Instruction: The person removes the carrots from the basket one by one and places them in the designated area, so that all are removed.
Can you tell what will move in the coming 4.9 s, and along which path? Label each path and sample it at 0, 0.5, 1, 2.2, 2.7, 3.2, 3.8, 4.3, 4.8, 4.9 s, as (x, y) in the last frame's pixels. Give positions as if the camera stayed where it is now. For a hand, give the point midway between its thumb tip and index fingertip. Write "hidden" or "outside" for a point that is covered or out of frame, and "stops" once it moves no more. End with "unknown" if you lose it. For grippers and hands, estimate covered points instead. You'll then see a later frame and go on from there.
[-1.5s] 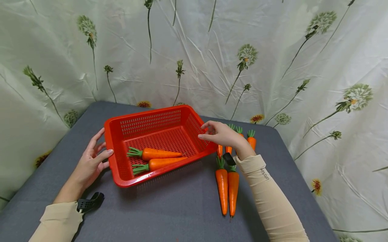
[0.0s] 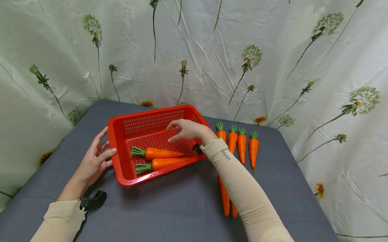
orange carrot with green top: (159, 154) (159, 154) (159, 154) (158, 152) (158, 149) (161, 145) (164, 139) (171, 135) (181, 133) (183, 134)
right hand: (165, 137) (154, 141) (150, 149) (148, 151) (150, 148) (153, 144) (156, 137) (165, 132) (175, 129) (177, 129)

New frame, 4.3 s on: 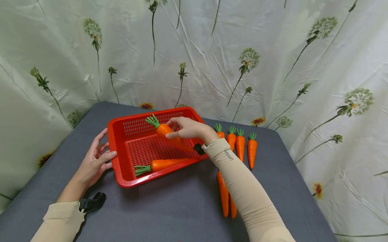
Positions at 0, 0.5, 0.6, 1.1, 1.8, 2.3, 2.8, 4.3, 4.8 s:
orange carrot with green top: (170, 136) (180, 134) (182, 135) (191, 137) (203, 144) (215, 150) (220, 155) (241, 172) (248, 179)
right hand: (164, 133) (174, 131) (176, 130) (186, 132) (199, 138) (212, 144) (218, 148) (240, 163) (246, 171)

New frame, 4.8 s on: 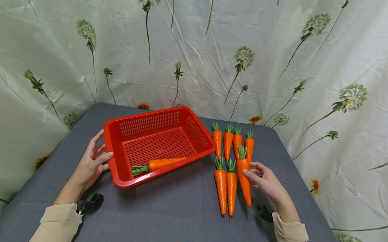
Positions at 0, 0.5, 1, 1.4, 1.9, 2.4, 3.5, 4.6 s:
orange carrot with green top: (245, 177) (246, 184) (245, 188) (245, 189) (243, 190) stops
right hand: (243, 169) (245, 176) (246, 179) (245, 181) (243, 182) (243, 182) (245, 181) (241, 157)

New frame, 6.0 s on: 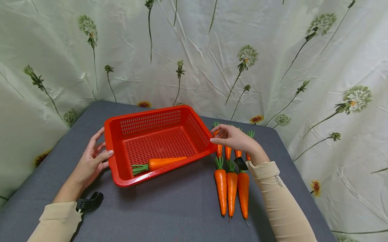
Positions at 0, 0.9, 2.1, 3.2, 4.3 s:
orange carrot with green top: (162, 163) (162, 163) (162, 163) (160, 162) (162, 154)
right hand: (210, 138) (181, 136) (156, 152) (155, 163) (154, 151)

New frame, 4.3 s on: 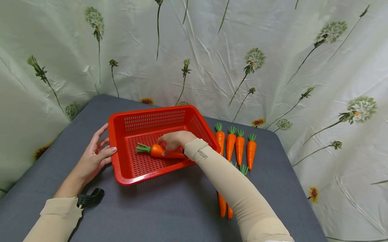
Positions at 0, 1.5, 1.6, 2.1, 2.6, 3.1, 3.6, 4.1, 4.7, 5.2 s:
orange carrot with green top: (164, 153) (179, 130) (181, 129) (189, 127) (194, 127) (203, 128) (212, 133) (219, 141) (226, 148) (234, 154)
right hand: (157, 150) (173, 126) (175, 124) (185, 123) (192, 120) (201, 122) (210, 128) (217, 135) (226, 142) (234, 147)

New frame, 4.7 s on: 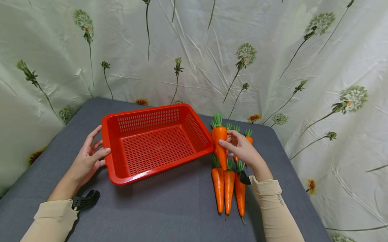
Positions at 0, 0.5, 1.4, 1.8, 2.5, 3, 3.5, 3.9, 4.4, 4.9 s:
orange carrot with green top: (221, 145) (229, 150) (242, 164) (244, 169) (249, 177) (255, 185) (255, 191) (254, 193) (253, 194) hidden
right hand: (221, 138) (228, 143) (242, 156) (243, 162) (248, 171) (255, 178) (254, 185) stops

